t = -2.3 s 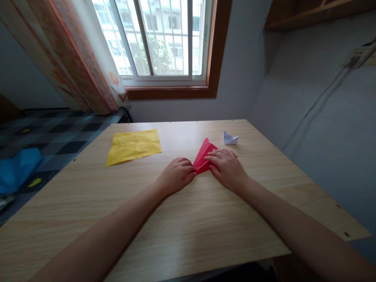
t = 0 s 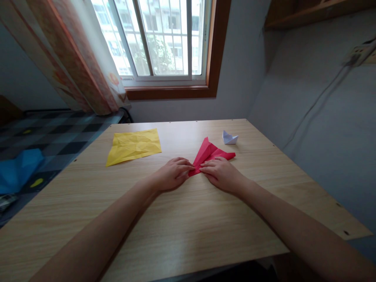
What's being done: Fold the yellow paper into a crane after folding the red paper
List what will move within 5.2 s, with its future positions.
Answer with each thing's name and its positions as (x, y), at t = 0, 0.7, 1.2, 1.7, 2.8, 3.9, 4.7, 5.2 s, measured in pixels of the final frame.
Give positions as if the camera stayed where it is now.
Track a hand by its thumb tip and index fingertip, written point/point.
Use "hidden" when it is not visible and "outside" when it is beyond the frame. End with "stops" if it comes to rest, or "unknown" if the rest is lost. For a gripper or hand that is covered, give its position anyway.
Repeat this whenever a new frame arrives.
right hand: (205, 174)/(199, 173) (205, 174)/(198, 172) (205, 175)/(200, 175) (207, 173)/(203, 173) (210, 169)/(205, 167) (222, 159)/(222, 164) (229, 156)/(228, 156) (207, 171)/(197, 166)

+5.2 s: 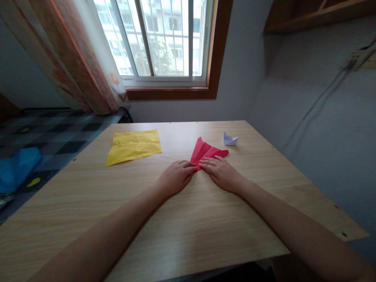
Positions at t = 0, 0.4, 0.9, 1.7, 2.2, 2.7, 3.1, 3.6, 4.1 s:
red folded paper: (205, 154) (204, 156) (205, 155) (206, 161) (205, 160) (205, 161) (210, 155) stops
left hand: (195, 174)/(199, 171) (194, 174)/(199, 171) (194, 174)/(199, 171) (196, 177)/(198, 176) (195, 177)/(195, 176) (193, 171)/(195, 172) (191, 168)/(196, 167) (189, 166)/(195, 165) (191, 169)/(195, 168)
right hand: (207, 172)/(198, 167) (211, 168)/(205, 164) (220, 161)/(216, 158) (210, 174)/(208, 176) (208, 172)/(212, 175) (208, 169)/(203, 166) (204, 175)/(197, 172) (205, 174)/(198, 171) (207, 173)/(198, 170)

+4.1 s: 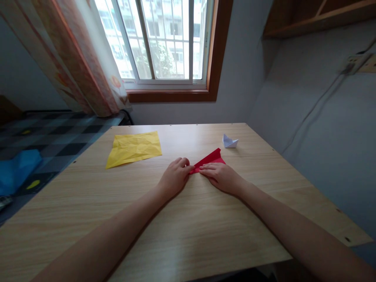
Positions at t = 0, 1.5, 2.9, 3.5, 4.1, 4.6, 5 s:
red folded paper: (209, 160) (204, 160) (206, 162) (207, 165) (206, 168) (208, 168) (204, 169)
left hand: (191, 171)/(196, 170) (185, 173)/(193, 169) stops
right hand: (207, 176)/(198, 173) (207, 174)/(200, 172) (216, 169)/(216, 168) (204, 177)/(198, 169) (211, 168)/(209, 162) (219, 162)/(220, 158) (208, 172)/(203, 165)

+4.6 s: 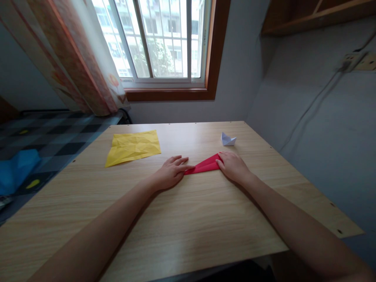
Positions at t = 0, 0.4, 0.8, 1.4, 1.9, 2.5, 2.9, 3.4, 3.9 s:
left hand: (183, 171)/(194, 168) (184, 170)/(194, 165) (181, 171)/(190, 160) (178, 164)/(182, 161) (187, 166)/(188, 166) (190, 170)/(195, 170) (188, 170)/(196, 170) (189, 172)/(196, 173) (192, 175)/(198, 175)
right hand: (217, 160)/(218, 156) (207, 169)/(201, 162) (208, 168)/(203, 162) (209, 166)/(206, 160) (207, 167)/(204, 161) (207, 167)/(201, 159) (206, 167)/(201, 161) (205, 168)/(204, 168) (206, 173)/(203, 173)

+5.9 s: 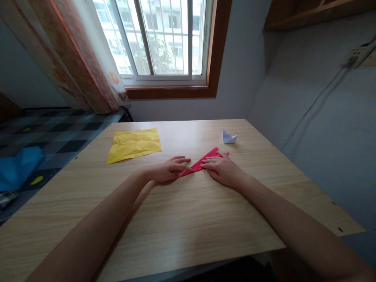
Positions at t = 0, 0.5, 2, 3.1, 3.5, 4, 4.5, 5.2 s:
red folded paper: (204, 160) (204, 159) (205, 159) (203, 160) (202, 160) (201, 166) stops
left hand: (179, 173)/(193, 172) (188, 169)/(193, 162) (188, 171)/(198, 166) (186, 169)/(192, 164) (188, 169)/(193, 163) (189, 168)/(194, 166) stops
right hand: (207, 170)/(199, 168) (207, 170)/(199, 168) (208, 167)/(211, 155) (207, 169)/(199, 167) (207, 169)/(199, 167) (206, 169)/(205, 169) stops

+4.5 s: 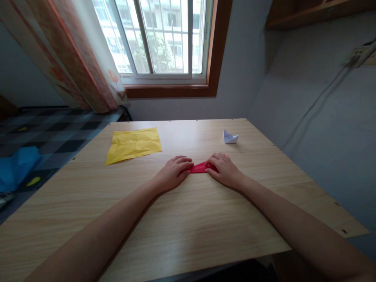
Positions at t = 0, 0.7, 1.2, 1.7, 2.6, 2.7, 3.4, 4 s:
right hand: (207, 169)/(206, 167) (207, 171)/(207, 168) (205, 175)/(205, 165) (206, 176)/(208, 170) (206, 177)/(208, 166) (206, 177)/(208, 168) (212, 167)/(209, 168) (207, 170)/(207, 170)

